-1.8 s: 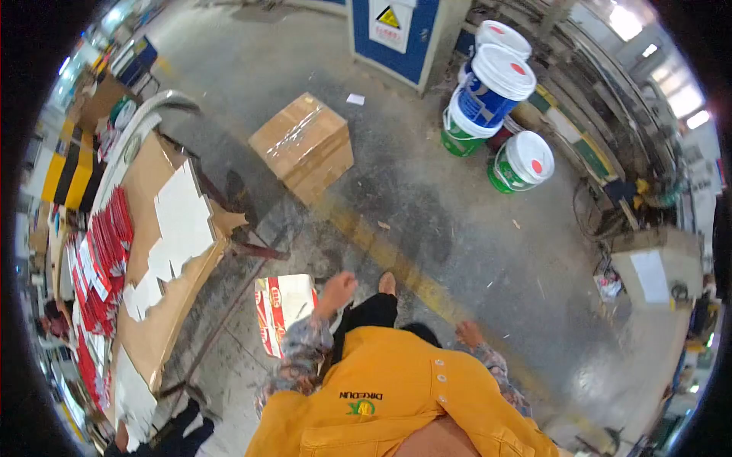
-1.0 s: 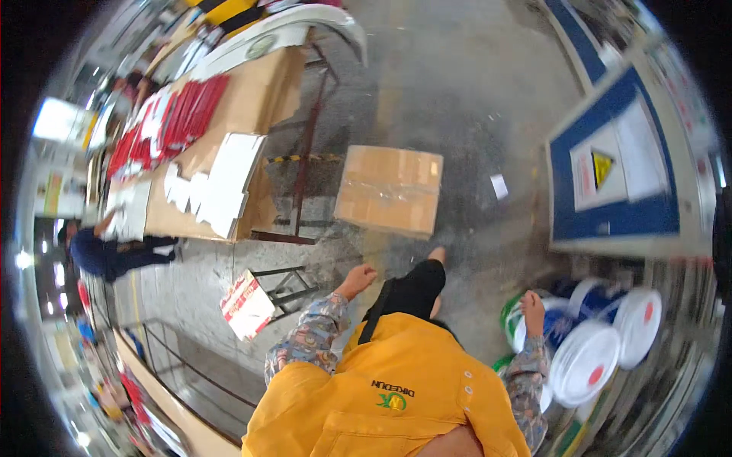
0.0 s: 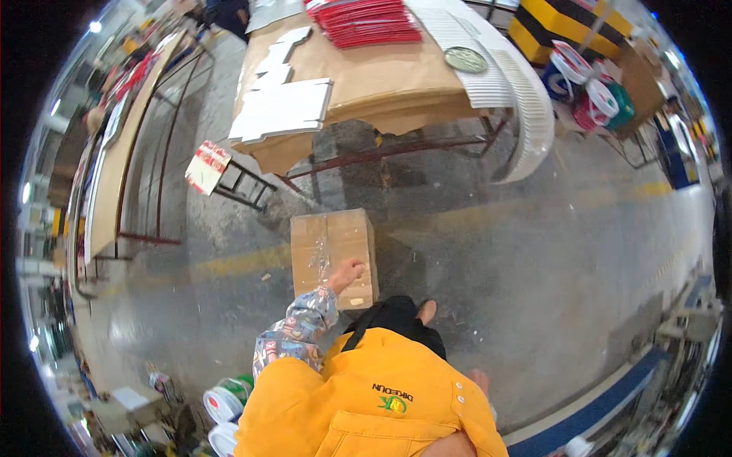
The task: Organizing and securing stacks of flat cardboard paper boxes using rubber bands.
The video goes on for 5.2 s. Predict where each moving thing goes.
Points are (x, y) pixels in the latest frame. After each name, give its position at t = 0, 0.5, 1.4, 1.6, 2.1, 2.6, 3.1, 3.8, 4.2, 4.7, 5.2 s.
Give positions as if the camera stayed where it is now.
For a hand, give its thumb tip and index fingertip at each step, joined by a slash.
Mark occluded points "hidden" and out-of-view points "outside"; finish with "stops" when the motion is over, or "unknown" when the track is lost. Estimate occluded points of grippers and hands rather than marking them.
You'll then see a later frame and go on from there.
bundle of red and white flat boxes: hidden outside outside outside outside (352, 65) (360, 55) (359, 15) (362, 35) (351, 66) (353, 51)
left hand: (372, 263)/(373, 264) (386, 222)/(385, 222) (397, 85)/(397, 88) (389, 85)/(388, 89) (364, 25)/(363, 27) (328, 70)/(319, 75) (338, 70)/(332, 75) (346, 58)/(344, 63) (350, 64)/(338, 71) (333, 82)/(321, 90) (339, 75)/(332, 82)
right hand: (476, 370)/(475, 371) (506, 211)/(503, 212) outside outside (391, 5)/(389, 6) (412, 16)/(414, 10) outside (408, 41)/(402, 42) (407, 65)/(408, 72) (396, 16)/outside (388, 11)/(381, 3)

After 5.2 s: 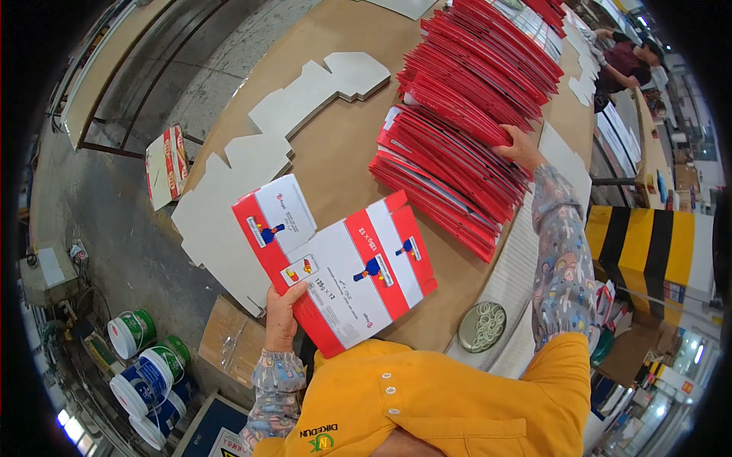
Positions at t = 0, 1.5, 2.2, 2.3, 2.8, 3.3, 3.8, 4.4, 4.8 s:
bundle of red and white flat boxes: (343, 274) (352, 276) (325, 264) (326, 263) (324, 270) (328, 271) (338, 259) (371, 269) (373, 294)
left hand: (303, 283)/(297, 266) (319, 277)/(308, 263) (327, 276)/(316, 265) (330, 276)/(314, 264) (315, 290)/(302, 278) (307, 282)/(294, 266) (327, 314)/(303, 277) (354, 312)/(317, 263) (361, 323)/(310, 274)
right hand: (491, 152)/(499, 122) (481, 170)/(484, 151) (344, 287)/(353, 260) (345, 285)/(354, 259) (361, 284)/(353, 258) (321, 326)/(319, 288) (348, 301)/(359, 241) (356, 300)/(362, 260) (376, 290)/(372, 273)

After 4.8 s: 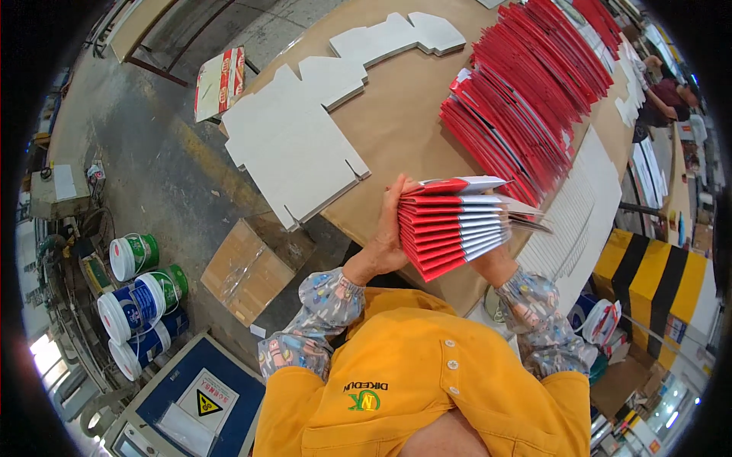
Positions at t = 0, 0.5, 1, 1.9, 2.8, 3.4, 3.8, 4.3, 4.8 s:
bundle of red and white flat boxes: (460, 223) (460, 213) (467, 199) (488, 214) (479, 231) (463, 213) (459, 215) stops
left hand: (438, 253)/(407, 182) (448, 243)/(412, 174) (439, 214)/(423, 184) (422, 210)/(419, 193) (418, 211)/(407, 195) (431, 218)/(427, 195) stops
right hand: (458, 223)/(461, 202) (455, 221)/(453, 193) (477, 248)/(534, 156) (407, 203)/(423, 208) (392, 207)/(409, 215) (453, 267)/(469, 242) (448, 256)/(449, 237) (445, 259)/(448, 251) (440, 254)/(446, 225)

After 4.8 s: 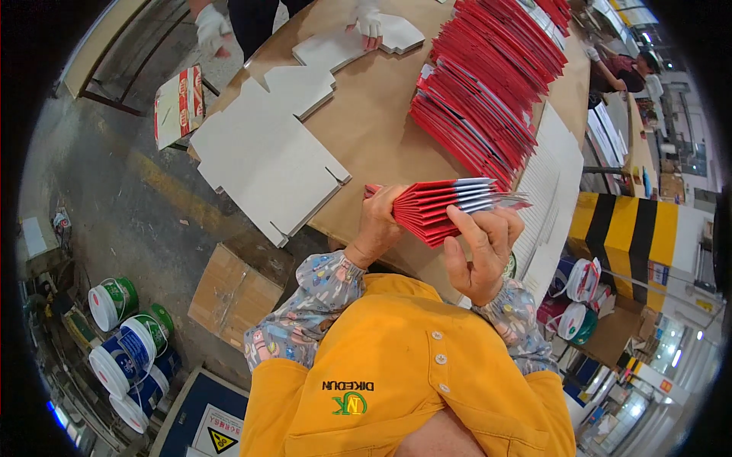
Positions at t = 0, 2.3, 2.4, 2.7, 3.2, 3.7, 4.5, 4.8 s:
bundle of red and white flat boxes: (452, 206) (422, 187) (416, 186) (396, 190) (389, 191) (387, 212) (392, 198) (417, 180)
left hand: (421, 207)/(416, 191) (377, 152)/(361, 136) (363, 144)/(350, 133) (337, 159)/(328, 156) (343, 165)/(330, 164) (349, 179)/(340, 182) (365, 171)/(349, 159) (391, 197)/(376, 170)
right hand: (448, 241)/(453, 213) (429, 196)/(468, 151) (426, 205)/(465, 162) (361, 246)/(370, 208) (360, 247)/(366, 215) (323, 140)/(326, 130) (380, 153)/(399, 132) (393, 194)/(422, 161)

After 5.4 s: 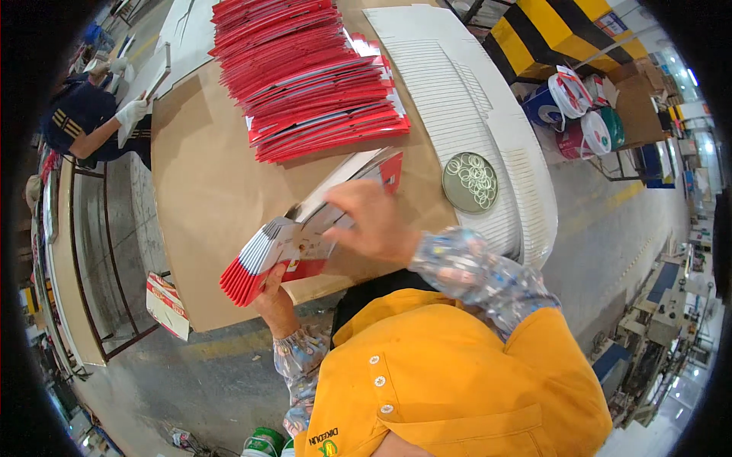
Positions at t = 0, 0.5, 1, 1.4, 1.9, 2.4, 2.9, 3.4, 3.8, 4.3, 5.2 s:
bundle of red and white flat boxes: (309, 228) (317, 234) (319, 232) (314, 227) (281, 261) (208, 293) (243, 274) (260, 253) (285, 237) (258, 271) (310, 300)
white rubber band: hidden hidden (468, 173) (397, 134) (267, 243) (231, 236) (272, 241) (266, 243) (257, 231) (193, 253) (264, 332)
left hand: (283, 262)/(267, 255) (276, 276)/(252, 264) (279, 273)/(256, 263) (292, 265)/(269, 250) (313, 258)/(278, 244) (305, 241)/(275, 221) (309, 242)/(278, 218) (307, 242)/(265, 215) (305, 274)/(274, 255) (278, 296)/(257, 281) (339, 297)/(331, 301)
right hand: (330, 235)/(328, 198) (452, 177)/(455, 172) (468, 172)/(469, 170) (409, 129)/(406, 131) (270, 238)/(275, 234) (194, 241)/(192, 246) (363, 207)/(340, 209) (304, 226)/(293, 212) (290, 179)/(266, 143) (359, 180)/(361, 179) (310, 178)/(309, 173)

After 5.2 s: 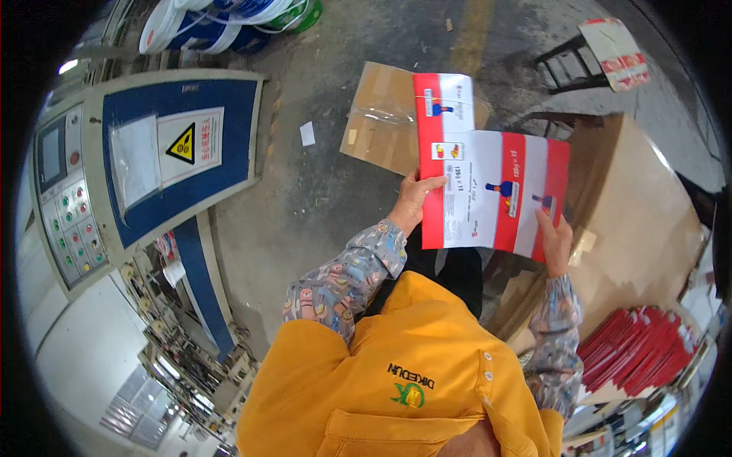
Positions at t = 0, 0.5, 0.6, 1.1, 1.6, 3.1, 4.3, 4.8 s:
bundle of red and white flat boxes: (480, 177) (466, 206) (470, 208) (475, 197) (466, 196) (604, 317) stops
white rubber band: (441, 98) (394, 183) (397, 192) (404, 196) hidden hidden hidden hidden
left hand: (445, 179)/(440, 167) (457, 235)/(448, 226) (463, 237)/(454, 230) (469, 233)/(447, 231) (428, 240)/(433, 223) (593, 441)/(593, 426) (578, 426)/(584, 410) (615, 405)/(616, 394)
right hand: (542, 212)/(542, 210) (533, 176)/(550, 179) (534, 169)/(551, 172) (524, 164)/(535, 143) (511, 303)/(518, 300) (556, 444)/(576, 454) (559, 455)/(572, 455) (578, 456)/outside

